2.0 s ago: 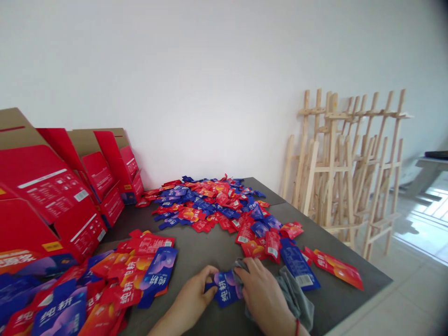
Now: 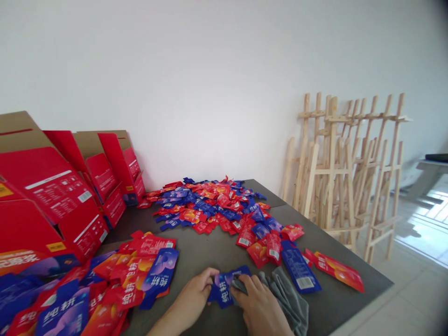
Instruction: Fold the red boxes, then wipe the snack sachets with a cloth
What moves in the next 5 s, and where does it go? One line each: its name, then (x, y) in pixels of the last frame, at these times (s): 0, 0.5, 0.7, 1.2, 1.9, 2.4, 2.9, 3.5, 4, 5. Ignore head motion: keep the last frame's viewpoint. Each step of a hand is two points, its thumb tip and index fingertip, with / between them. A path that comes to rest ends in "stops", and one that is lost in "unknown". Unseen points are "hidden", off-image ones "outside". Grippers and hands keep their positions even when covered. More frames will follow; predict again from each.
blue snack sachet: (230, 286) (231, 292) (233, 289) (208, 276) (183, 271) (175, 274) stops
grey cloth: (285, 297) (289, 293) (292, 292) (292, 292) (294, 293) (294, 295) (293, 293) (292, 293) (294, 295) (288, 291)
red snack sachet: (258, 253) (258, 253) (258, 253) (258, 253) (258, 253) (258, 253) (242, 248) (235, 257) (228, 275) (231, 273)
left hand: (212, 290)/(222, 280) (212, 292)/(225, 286) (208, 288)/(222, 281) (198, 264)/(202, 252) (185, 277)/(187, 256) (245, 253)/(244, 249) (241, 262)/(237, 258) (228, 261)/(228, 241) (218, 288)/(224, 277) (220, 282)/(224, 274)
right hand: (247, 301)/(231, 288) (255, 285)/(237, 274) (262, 284)/(246, 270) (261, 285)/(247, 271) (259, 286)/(246, 270) (258, 286)/(246, 273) (258, 286)/(246, 275) (259, 284)/(247, 275) (261, 283)/(249, 265) (253, 278)/(243, 272)

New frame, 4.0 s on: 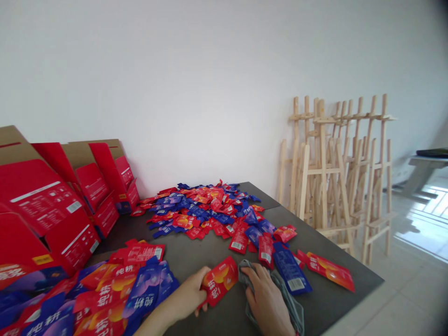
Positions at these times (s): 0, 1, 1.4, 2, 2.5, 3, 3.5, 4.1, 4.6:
grey cloth: (286, 298) (280, 295) (281, 288) (275, 292) (282, 289) (270, 298) (281, 291) (270, 294) (283, 289)
red snack sachet: (220, 281) (223, 279) (225, 284) (217, 289) (225, 285) (223, 279) (224, 285) (216, 291) (227, 281)
left hand: (210, 295)/(216, 283) (212, 289)/(216, 280) (213, 294)/(222, 276) (209, 294)/(217, 275) (209, 294)/(216, 275) (208, 292)/(216, 273) (207, 294)/(216, 272) (207, 294)/(216, 269) (207, 283)/(213, 268)
right hand: (253, 288)/(242, 270) (246, 283)/(235, 277) (248, 274)/(238, 268) (229, 287)/(220, 279) (247, 281)/(238, 269) (219, 314)/(211, 306) (245, 279)/(235, 270) (220, 291)/(210, 285) (252, 276)/(243, 266)

